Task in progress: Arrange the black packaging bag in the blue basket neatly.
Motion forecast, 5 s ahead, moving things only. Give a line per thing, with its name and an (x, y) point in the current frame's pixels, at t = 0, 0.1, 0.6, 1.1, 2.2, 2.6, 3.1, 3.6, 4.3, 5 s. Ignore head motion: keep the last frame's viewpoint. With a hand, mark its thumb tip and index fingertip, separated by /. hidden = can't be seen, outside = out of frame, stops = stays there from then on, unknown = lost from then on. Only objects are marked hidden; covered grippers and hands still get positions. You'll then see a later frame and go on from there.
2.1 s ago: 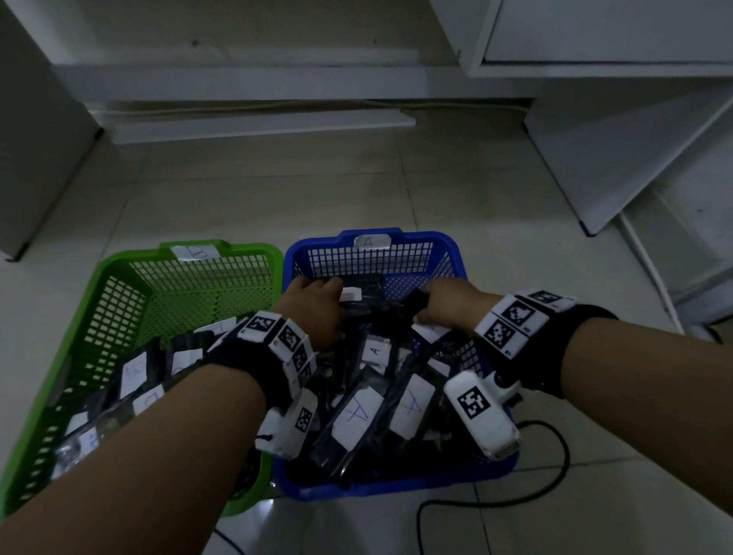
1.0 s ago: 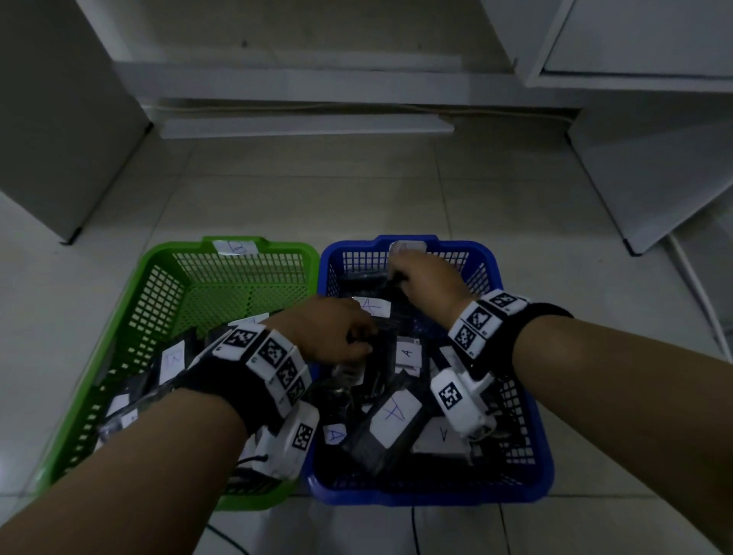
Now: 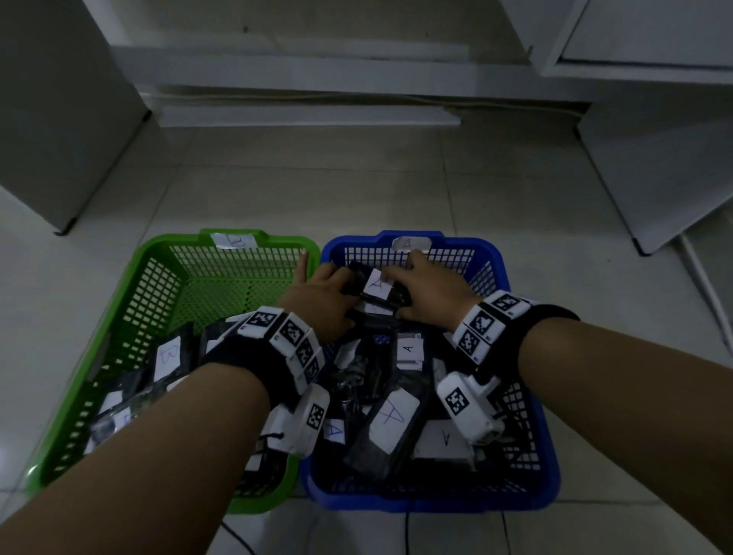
black bag labelled A: hidden hidden (467, 362) (439, 306) (436, 305) (437, 297) (453, 301) (461, 301) (455, 296) (455, 296)
black bag labelled A: (393, 421) (393, 421) (393, 421) (393, 421) (393, 421) (393, 421) (393, 421) (408, 411) (415, 409) (379, 318)
black bag labelled A: (409, 351) (409, 351) (409, 351) (409, 351) (409, 351) (409, 351) (409, 351) (409, 351) (444, 366) (428, 363)
left hand: (360, 319)/(367, 297) (360, 317)/(369, 292) (401, 346)/(405, 320) (403, 368)/(415, 316) (402, 358)/(413, 341) (399, 365)/(407, 356) (398, 367)/(402, 345) (398, 367)/(437, 362) (384, 323)/(401, 326) (355, 324)/(370, 326)
right hand: (399, 313)/(389, 280) (402, 295)/(390, 272) (444, 361)/(450, 337) (446, 310)/(446, 294) (452, 301)/(444, 280) (438, 337)/(428, 321) (451, 386)/(472, 356) (477, 275)/(454, 254) (441, 340)/(427, 325) (405, 317)/(406, 307)

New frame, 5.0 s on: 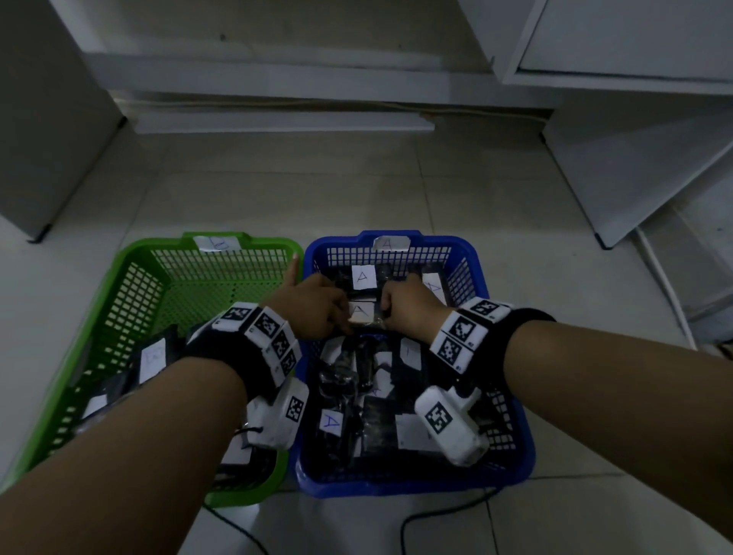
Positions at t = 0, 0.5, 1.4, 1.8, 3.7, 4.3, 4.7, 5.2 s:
black bag labelled A: (410, 355) (400, 366) (371, 268) (362, 272) stops
shiny black bag labelled A: hidden hidden (337, 363) (338, 368) (336, 353) (336, 358) (356, 341) (372, 288)
black bag labelled A: hidden hidden hidden hidden hidden hidden (367, 370) (404, 339)
left hand: (339, 320)/(354, 321) (340, 320)/(359, 311) (325, 346)/(356, 337) (329, 351)/(371, 344) (320, 361)/(360, 339) (322, 364)/(354, 340) (344, 348)/(365, 319) (359, 307)/(360, 283)
right hand: (387, 312)/(388, 303) (386, 373)/(401, 346) (386, 256)/(385, 258) (388, 352)/(388, 338) (398, 359)/(395, 357) (396, 352)/(401, 359) (378, 318)/(379, 346) (411, 343)/(407, 331)

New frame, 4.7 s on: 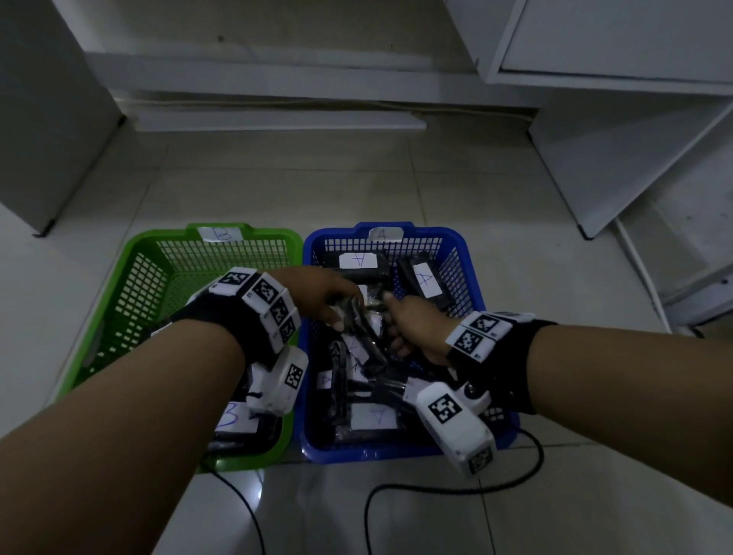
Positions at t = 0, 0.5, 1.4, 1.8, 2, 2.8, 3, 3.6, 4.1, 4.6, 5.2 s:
shiny black bag labelled A: (354, 320) (369, 272) (382, 295) stops
black bag labelled A: (364, 349) (399, 320) (431, 319) (416, 337) (410, 344) (409, 355) (405, 347) (397, 327) (395, 330) (421, 330) (418, 335)
black bag labelled A: hidden hidden (459, 367) (459, 367) (459, 367) (459, 367) (459, 367) (458, 371) (456, 375) (483, 335) (481, 340)
left hand: (343, 328)/(362, 303) (356, 290)/(357, 269) (371, 315)/(378, 309) (409, 357)/(414, 309) (405, 374)/(425, 313) (398, 346)/(415, 320) (395, 324)/(404, 318) (384, 302)/(397, 304) (385, 306)/(397, 307) (413, 322)/(420, 316) (411, 338)/(415, 336)
right hand: (374, 301)/(375, 328) (405, 324)/(401, 313) (440, 308)/(451, 319) (431, 344)/(428, 345) (440, 332)/(436, 339) (437, 309)/(416, 298) (432, 299)/(419, 293) (424, 382)/(421, 334) (421, 377)/(422, 350) (445, 323)/(439, 297) (441, 330)/(436, 300)

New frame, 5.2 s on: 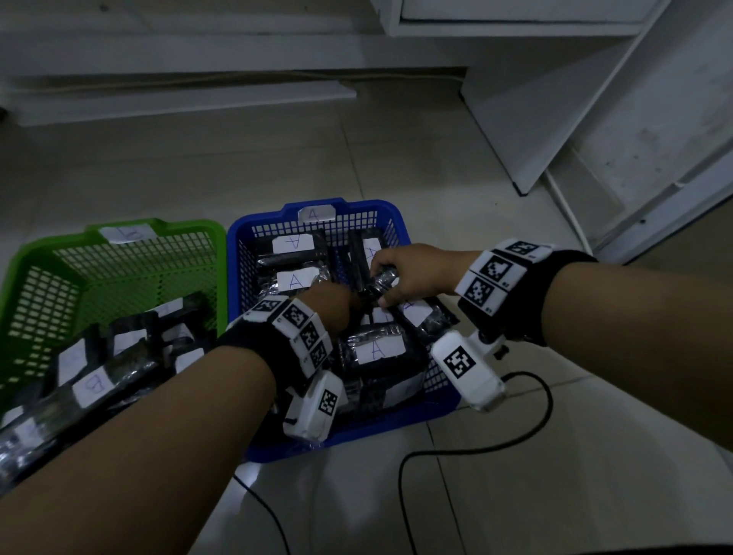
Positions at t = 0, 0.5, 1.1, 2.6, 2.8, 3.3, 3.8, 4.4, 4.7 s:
black bag labelled A: (401, 390) (401, 390) (401, 390) (401, 390) (401, 390) (401, 390) (349, 372) (338, 326) (344, 323)
black bag labelled A: (361, 312) (347, 309) (330, 305) (331, 303) (316, 299) (289, 296) (288, 300) (301, 300) (322, 305)
black bag labelled A: (416, 309) (420, 328) (395, 332) (388, 327) (372, 331) hidden hidden hidden hidden
left hand: (353, 317)/(359, 313) (362, 354)/(350, 342) (310, 312)/(306, 304) (315, 325)/(310, 272) (300, 323)/(303, 258) (281, 323)/(278, 268) (295, 332)/(292, 257) (322, 334)/(308, 257) (335, 340)/(328, 265)
right hand: (378, 305)/(372, 275) (385, 328)/(378, 297) (377, 296)/(367, 292) (387, 310)/(374, 289) (383, 344)/(362, 301) (352, 379)/(349, 351) (350, 339)/(365, 337) (368, 313)/(354, 303) (359, 315)/(355, 287)

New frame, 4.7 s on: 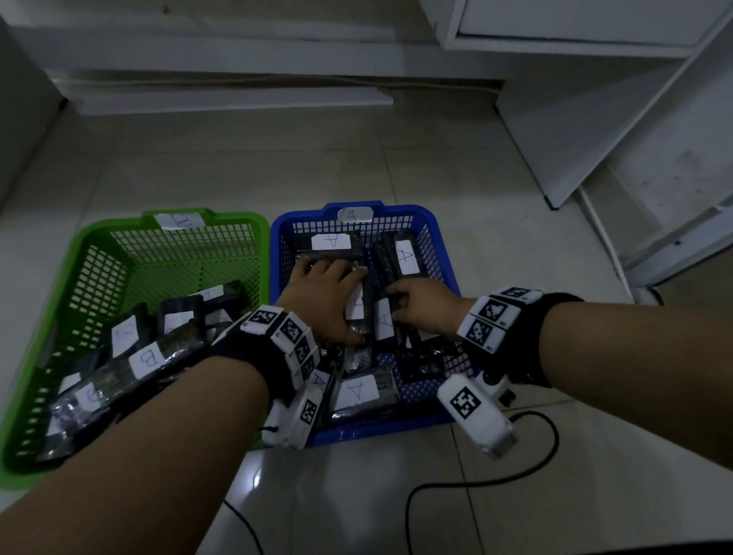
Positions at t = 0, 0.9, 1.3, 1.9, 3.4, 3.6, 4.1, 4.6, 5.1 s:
black bag labelled A: (386, 318) (357, 292) (329, 310) hidden (332, 351) stops
black bag labelled A: (357, 301) (306, 260) (309, 274) (363, 295) hidden hidden (340, 314) stops
black bag with short A label: (320, 380) (320, 380) (320, 380) (320, 380) (337, 307) (361, 320) (383, 340) stops
left hand: (369, 336)/(365, 264) (324, 298)/(304, 227) (310, 322)/(312, 240) (335, 332)/(335, 287) (325, 301)/(316, 294) (347, 305)/(345, 291) (330, 361)/(350, 305) (350, 364)/(378, 325) (348, 319)/(357, 286)
right hand: (392, 314)/(388, 286) (363, 278)/(357, 272) (362, 295)/(347, 287) (373, 296)/(377, 277) (389, 312)/(389, 310) (352, 320)/(354, 308) (390, 338)/(399, 316) (414, 342)/(402, 297) (399, 334)/(402, 300)

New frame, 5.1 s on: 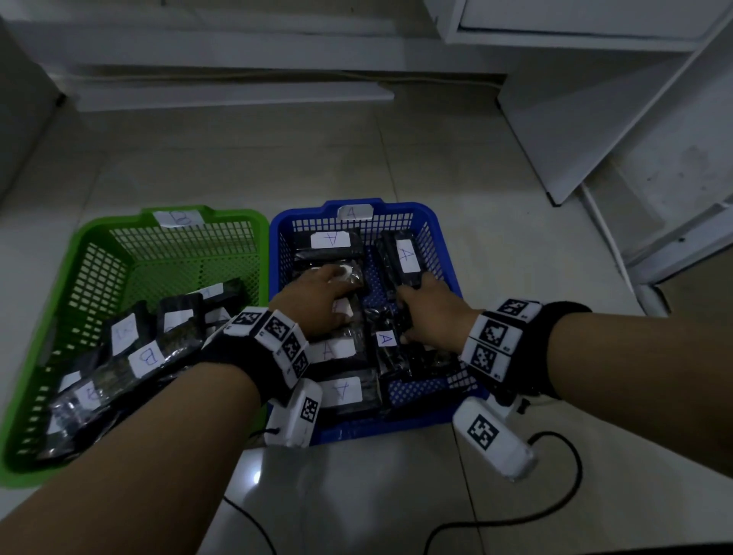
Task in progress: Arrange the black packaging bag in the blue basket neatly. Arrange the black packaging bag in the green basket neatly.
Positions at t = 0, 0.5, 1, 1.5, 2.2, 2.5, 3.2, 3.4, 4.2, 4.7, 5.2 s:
black bag labelled B: (125, 333) (125, 333) (125, 333) (125, 333) (123, 327) (86, 284) (153, 256) (158, 258) (142, 259) (151, 260) (153, 262)
black bag labelled B: (179, 320) (179, 320) (179, 320) (179, 320) (177, 317) (192, 262) (201, 292) (199, 291) (208, 263) (202, 260) (206, 253)
shiny dark bag with short B label: (147, 359) (147, 359) (147, 359) (147, 359) (147, 359) (147, 359) (147, 359) (147, 359) (136, 296) hidden hidden
left hand: (348, 316)/(357, 283) (344, 296)/(348, 265) (335, 295)/(342, 264) (149, 275)/(172, 260) (133, 322)/(141, 284) (79, 255)/(83, 243) (128, 259)/(126, 250) (156, 267)/(172, 249) (167, 304)/(147, 282) (147, 275)/(155, 265) (150, 297)/(169, 278)
right hand: (400, 332)/(402, 297) (407, 274)/(390, 255) (395, 289)/(384, 275) (277, 284)/(275, 273) (161, 294)/(179, 293) (216, 247)/(224, 247) (206, 310)/(211, 282) (217, 301)/(221, 272) (236, 262)/(229, 262) (220, 260)/(224, 267) (221, 248)/(234, 259)

